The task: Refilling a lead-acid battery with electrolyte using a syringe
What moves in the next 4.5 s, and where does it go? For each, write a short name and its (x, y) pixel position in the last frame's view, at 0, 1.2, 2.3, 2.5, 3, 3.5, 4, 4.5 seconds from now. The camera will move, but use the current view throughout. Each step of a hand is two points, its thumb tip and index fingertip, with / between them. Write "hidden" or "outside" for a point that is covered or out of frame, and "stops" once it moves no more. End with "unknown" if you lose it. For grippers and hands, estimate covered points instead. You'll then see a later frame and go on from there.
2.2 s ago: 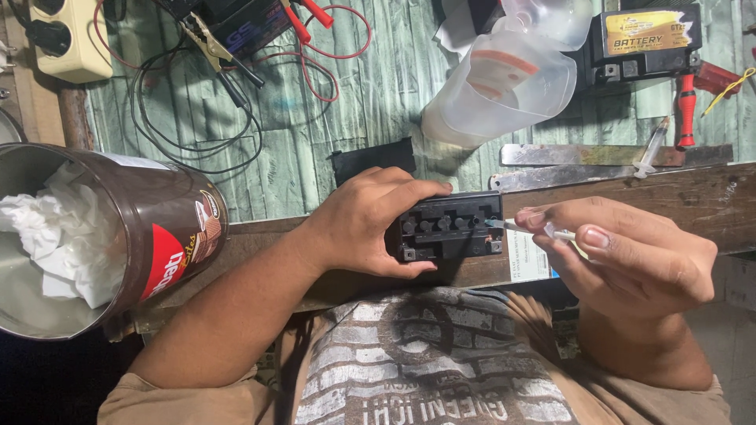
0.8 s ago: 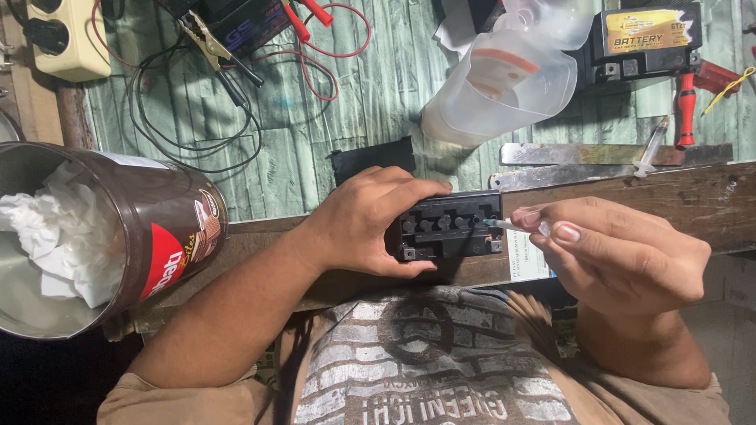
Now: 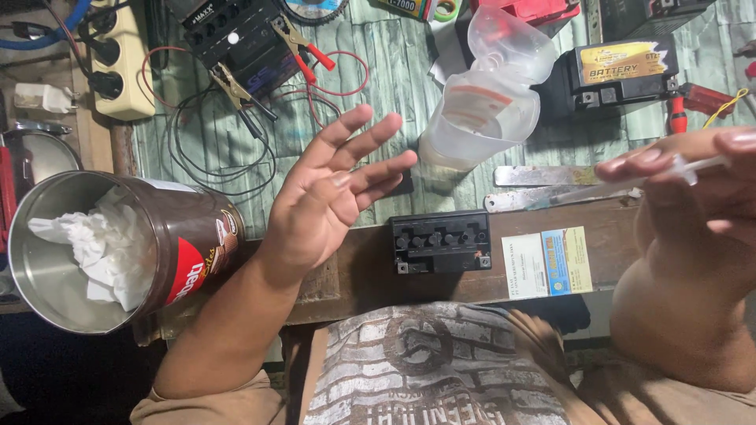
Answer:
thin clear syringe with white plunger: (678, 172) (494, 73) (492, 62) (493, 61) (495, 61) (500, 59) stops
left hand: (348, 178)/(370, 118) (484, 94)/(489, 31) (493, 85)/(490, 44) (496, 82)/(485, 54) (498, 84)/(480, 59) (502, 82)/(480, 63) stops
right hand: (663, 166)/(694, 156) (497, 66)/(492, 51) (503, 58)/(497, 57) (504, 56)/(500, 57) (509, 52)/(517, 59) (511, 49)/(518, 55) (511, 43)/(517, 44) (512, 44)/(524, 40)

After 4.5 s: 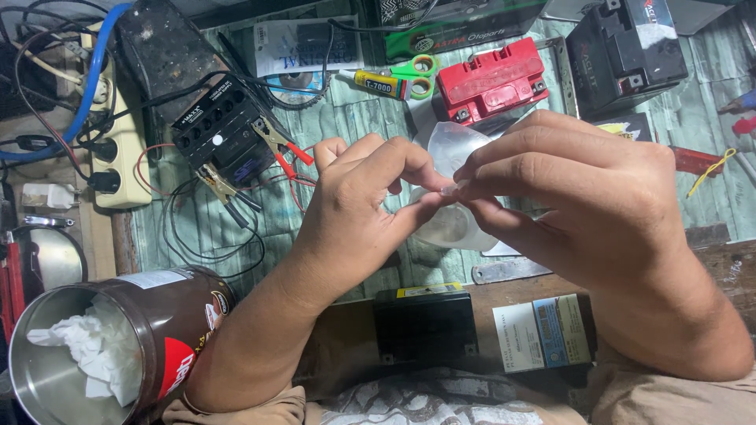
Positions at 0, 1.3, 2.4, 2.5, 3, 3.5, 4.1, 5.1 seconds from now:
right hand: (451, 195)/(463, 190) (457, 192)/(468, 188) (465, 189)/(485, 186) (467, 192)/(486, 187) (465, 193)/(489, 183) (472, 193)/(497, 180) (478, 194)/(504, 178) (578, 339)/(603, 333)

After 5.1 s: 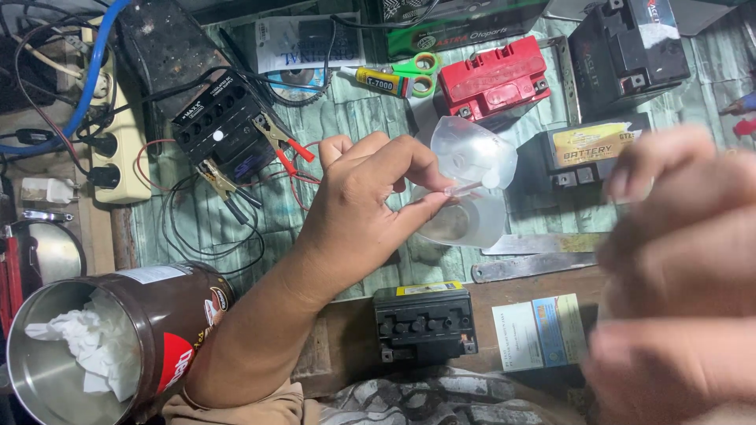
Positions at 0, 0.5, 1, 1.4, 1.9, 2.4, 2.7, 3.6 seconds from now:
thin clear syringe with white plunger: (454, 191) (452, 194) (454, 198) (425, 231) (434, 372) (461, 377) (460, 379) (453, 386)
left hand: (452, 197)/(433, 190) (451, 199)/(432, 188) (458, 200)/(432, 192) (426, 243)/(381, 213) (442, 394)/(421, 372) (458, 371)/(453, 353) (455, 373)/(452, 355) (456, 382)/(453, 355)
right hand: (581, 336)/(606, 330) (603, 413)/outside outside (719, 412)/outside (628, 375)/(697, 346) (484, 415)/(487, 374) outside/(479, 398) outside/(477, 418)

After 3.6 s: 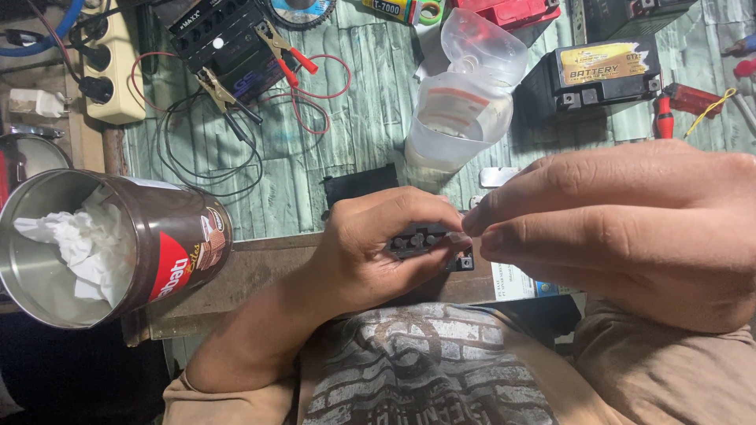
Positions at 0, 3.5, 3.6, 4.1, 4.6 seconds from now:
right hand: (508, 265)/(489, 234) (519, 268)/(494, 261) stops

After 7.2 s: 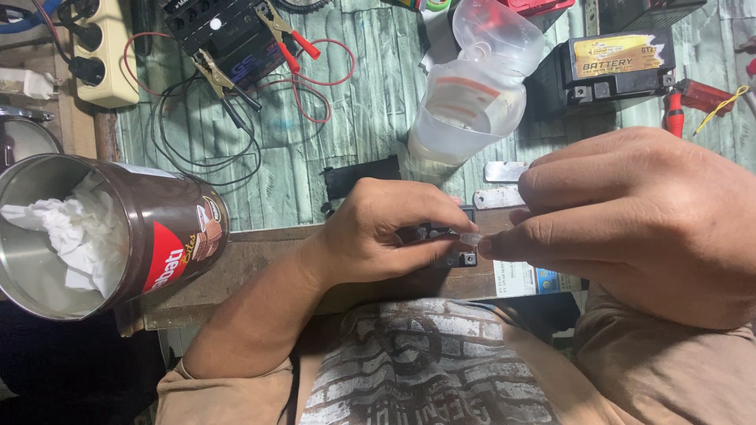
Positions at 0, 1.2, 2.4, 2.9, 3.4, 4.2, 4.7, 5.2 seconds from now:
thin clear syringe with white plunger: (468, 238) (466, 238) (465, 237) (538, 229) (573, 95) (479, 52) stops
left hand: (459, 244)/(470, 227) (457, 247)/(464, 226) (459, 253)/(465, 227) (515, 245)/(527, 213) (559, 102)/(575, 76) (472, 80)/(483, 40) (464, 82)/(482, 47) (474, 68)/(478, 48)
right hand: (513, 252)/(480, 247) (503, 255)/(463, 246) (501, 247)/(489, 243) (570, 268)/(572, 236) (555, 129)/(593, 127) (491, 35)/(498, 53) (485, 38)/(499, 52) (482, 36)/(497, 37)

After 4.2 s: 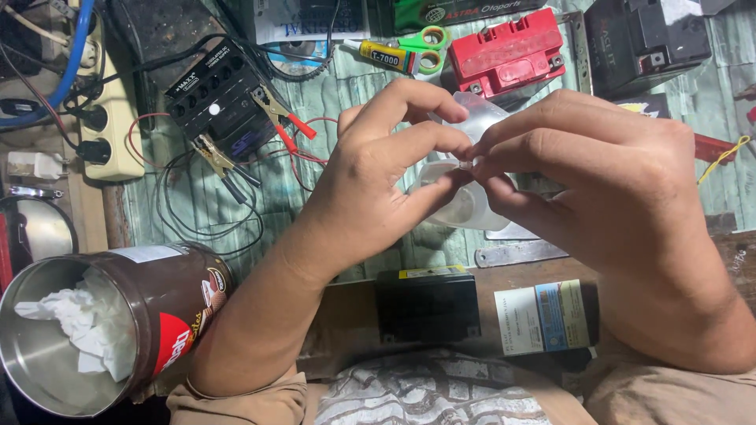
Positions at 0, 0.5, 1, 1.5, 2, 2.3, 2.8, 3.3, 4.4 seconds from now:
right hand: (475, 156)/(483, 175) (469, 160)/(484, 175) (466, 163)/(481, 166) (475, 166)/(490, 165) (479, 160)/(498, 168) (481, 162)/(505, 167) (482, 166)/(510, 167) (487, 171)/(515, 160) (490, 164)/(536, 157)

